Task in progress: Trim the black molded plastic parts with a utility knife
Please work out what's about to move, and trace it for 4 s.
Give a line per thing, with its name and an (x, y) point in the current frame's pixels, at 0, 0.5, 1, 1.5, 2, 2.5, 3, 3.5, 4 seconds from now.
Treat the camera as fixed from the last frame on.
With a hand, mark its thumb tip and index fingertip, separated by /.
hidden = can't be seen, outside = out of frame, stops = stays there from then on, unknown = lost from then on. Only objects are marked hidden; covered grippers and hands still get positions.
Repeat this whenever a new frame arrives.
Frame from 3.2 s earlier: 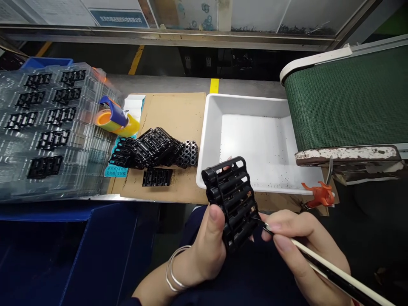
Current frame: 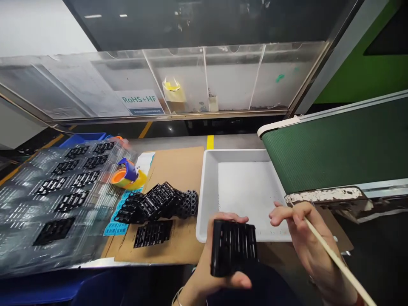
black molded plastic part: (233, 247) (235, 254) (238, 274) (240, 260) (238, 275) (245, 282) stops
cream utility knife: (331, 253) (340, 265) (313, 267) (322, 266) (324, 295) (322, 296) (322, 290) (321, 293) (318, 293)
left hand: (247, 288)/(231, 220) (244, 253)/(237, 219) (232, 236)/(251, 259) (236, 245)/(243, 249) (247, 259)/(238, 233) (248, 277)/(254, 248) stops
right hand: (300, 225)/(292, 230) (293, 232)/(286, 226) (268, 252)/(272, 254) (278, 246)/(282, 251) (279, 267)/(280, 268) (268, 260)/(270, 263) (265, 257)/(270, 263) (261, 260)/(267, 266) (265, 259)/(268, 265)

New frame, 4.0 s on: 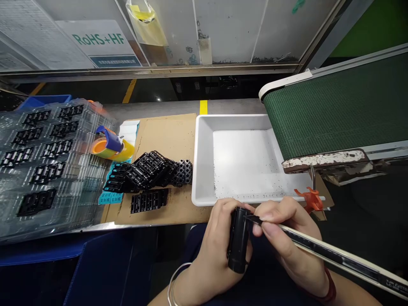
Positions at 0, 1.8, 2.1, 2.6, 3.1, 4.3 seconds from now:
black molded plastic part: (239, 240) hidden (238, 230) (232, 210) (229, 202) (242, 221)
cream utility knife: (331, 254) (349, 269) (334, 251) (335, 243) (338, 246) (288, 210)
right hand: (266, 221)/(270, 227) (284, 234)/(293, 237) (284, 238)/(290, 242) (283, 203)/(282, 204) (266, 205)/(289, 208) (263, 201)/(264, 224)

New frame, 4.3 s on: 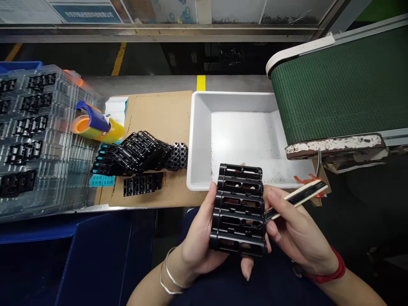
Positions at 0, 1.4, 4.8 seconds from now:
black molded plastic part: (239, 210) hidden (158, 229)
cream utility knife: (295, 200) (294, 262) hidden
right hand: (265, 189)/(264, 214) (264, 245)/(256, 243) unknown

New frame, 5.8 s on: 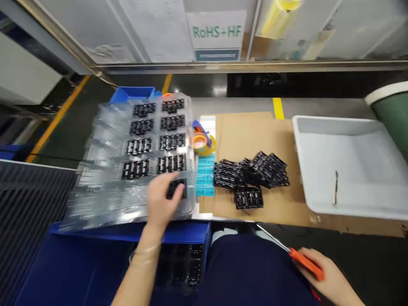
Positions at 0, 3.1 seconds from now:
orange-handled screwdriver: (295, 254) (303, 244)
left hand: (184, 185)/(182, 174) (201, 201)/(198, 188)
right hand: (294, 265)/(294, 266) (305, 254)/(306, 255)

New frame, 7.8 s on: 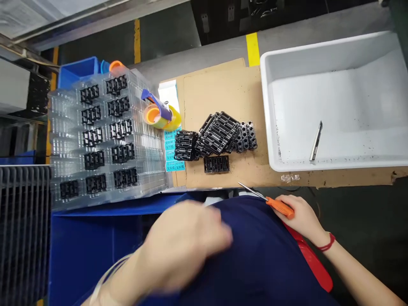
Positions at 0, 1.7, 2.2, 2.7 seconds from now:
orange-handled screwdriver: (270, 201) hidden hidden (243, 199)
black molded plastic part: (216, 164) (195, 225) (38, 174) (43, 166)
left hand: (216, 210)/(221, 200) (200, 201)/(204, 198) (51, 167)/(50, 165) (101, 147)/(96, 135)

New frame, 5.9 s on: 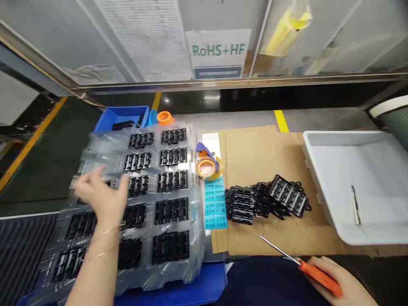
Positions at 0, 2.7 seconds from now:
orange-handled screwdriver: (306, 268) (298, 273)

